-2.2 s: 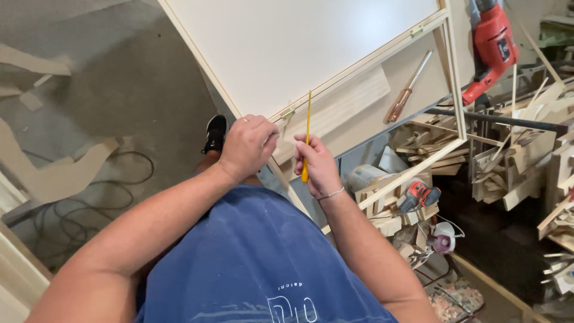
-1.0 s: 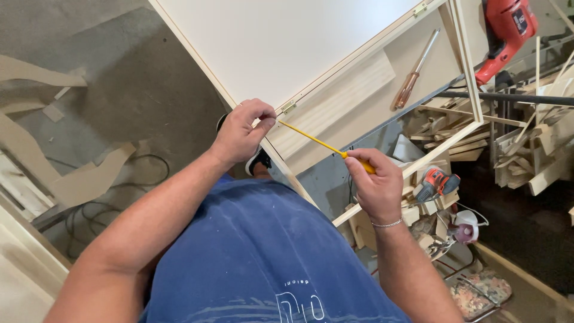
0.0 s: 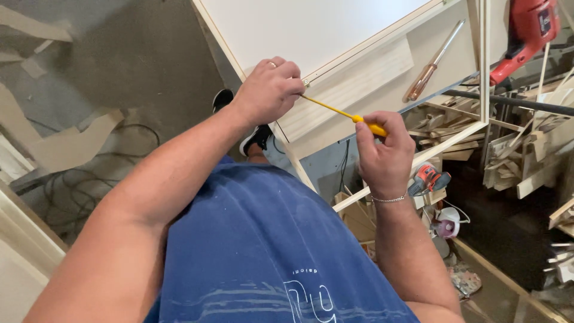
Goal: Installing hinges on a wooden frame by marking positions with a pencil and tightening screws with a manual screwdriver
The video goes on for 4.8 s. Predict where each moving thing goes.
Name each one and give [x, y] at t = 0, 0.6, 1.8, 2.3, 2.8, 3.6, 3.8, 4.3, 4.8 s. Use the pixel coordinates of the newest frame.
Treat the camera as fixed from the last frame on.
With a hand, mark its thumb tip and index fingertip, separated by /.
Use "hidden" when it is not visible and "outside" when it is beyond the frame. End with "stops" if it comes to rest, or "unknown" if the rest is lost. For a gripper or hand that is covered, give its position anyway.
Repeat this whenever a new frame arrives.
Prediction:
yellow screwdriver: [346, 115] [339, 106] [324, 83] [308, 72] [320, 66] [308, 65] [309, 64] [310, 61] [305, 69]
left hand: [298, 93]/[298, 94] [297, 94]/[301, 94] [294, 104]/[285, 98] [293, 103]/[285, 98] [294, 102]/[286, 100] [291, 98]/[292, 94] [292, 102]/[294, 90] [290, 101]/[304, 95] [291, 102]/[301, 97]
right hand: [363, 122]/[367, 119] [351, 112]/[353, 110] [334, 78]/[342, 72] [313, 60]/[324, 53] [324, 52]/[341, 45] [302, 43]/[317, 42] [311, 48]/[311, 38] [311, 51]/[321, 40] [310, 62]/[315, 48]

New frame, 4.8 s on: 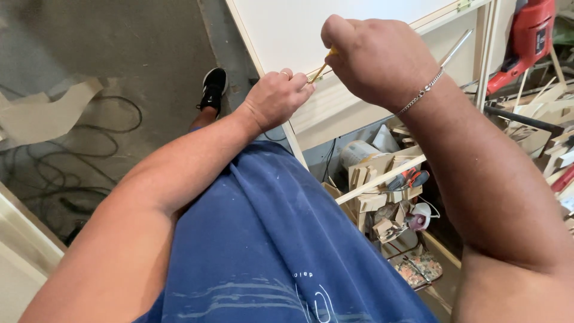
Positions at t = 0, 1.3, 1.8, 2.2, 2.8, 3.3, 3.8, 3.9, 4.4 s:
yellow screwdriver: [328, 59] [326, 59] [329, 62] [339, 62] [345, 83] [341, 78] [333, 72] stops
left hand: [300, 90]/[311, 87] [297, 91]/[309, 89] [302, 87]/[297, 86] [303, 88]/[295, 89] [305, 92]/[298, 85] [309, 89]/[300, 86] [307, 91]/[303, 86] [307, 91]/[303, 88] [310, 92]/[305, 90]
right hand: [334, 53]/[342, 39] [326, 52]/[349, 32] [330, 59]/[361, 42] [338, 64]/[362, 47] [347, 83]/[371, 81] [359, 74]/[373, 81] [350, 72]/[354, 78] [353, 77]/[360, 83] [354, 82]/[358, 84]

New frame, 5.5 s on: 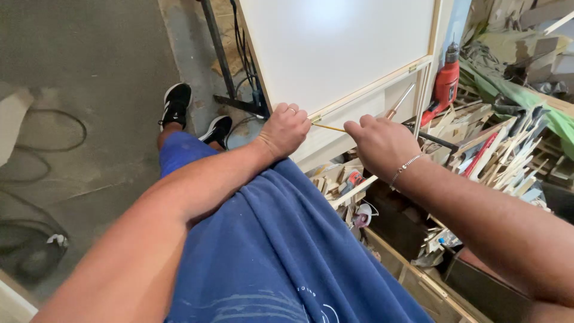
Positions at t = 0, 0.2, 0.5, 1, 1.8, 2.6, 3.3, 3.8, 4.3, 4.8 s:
left hand: [306, 129]/[303, 126] [298, 138]/[295, 125] [295, 135]/[289, 128] [297, 131]/[291, 128] [297, 130]/[293, 129] [305, 128]/[297, 122] stops
right hand: [365, 145]/[358, 133] [368, 148]/[362, 140] [362, 144]/[360, 140] [362, 143]/[356, 133] [352, 137]/[347, 132] [359, 147]/[357, 144] [359, 143]/[357, 141] [358, 143]/[356, 142] [349, 138]/[345, 135] [348, 139]/[343, 136]

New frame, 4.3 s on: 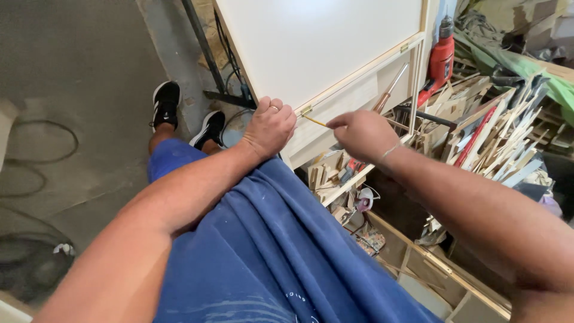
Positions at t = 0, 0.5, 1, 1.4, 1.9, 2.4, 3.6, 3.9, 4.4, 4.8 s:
yellow screwdriver: [330, 127] [329, 125] [326, 127] [327, 127] [329, 125] [350, 151] [336, 142] [343, 142] [345, 129] [336, 128]
left hand: [296, 124]/[288, 119] [297, 123]/[289, 120] [297, 123]/[288, 120] [295, 122]/[287, 120] [294, 122]/[286, 120] [291, 125]/[297, 118] [296, 119]/[295, 106] [296, 121]/[296, 108] [300, 124]/[298, 113] [302, 122]/[300, 111]
right hand: [340, 131]/[335, 128] [338, 132]/[334, 129] [336, 138]/[330, 134] [342, 144]/[334, 135] [336, 136]/[327, 132] [345, 169]/[344, 163] [342, 155]/[340, 146] [352, 153]/[346, 148] [361, 141]/[357, 136] [349, 134]/[340, 130]

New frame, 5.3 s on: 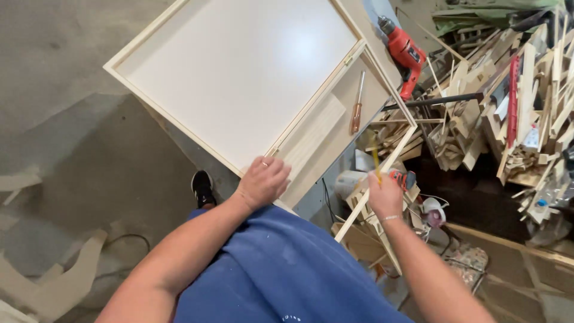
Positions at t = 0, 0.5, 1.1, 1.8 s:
yellow screwdriver: [377, 168] [388, 223] [368, 184] [336, 172]
wooden lid frame: [343, 146] [351, 154] [236, 33] [253, 65]
left hand: [290, 181]/[288, 171] [306, 229]/[306, 228] [205, 136]/[197, 146] [180, 117]/[147, 110]
right hand: [370, 177]/[372, 185] [383, 218]/[382, 226] [360, 193]/[354, 206] [330, 171]/[327, 181]

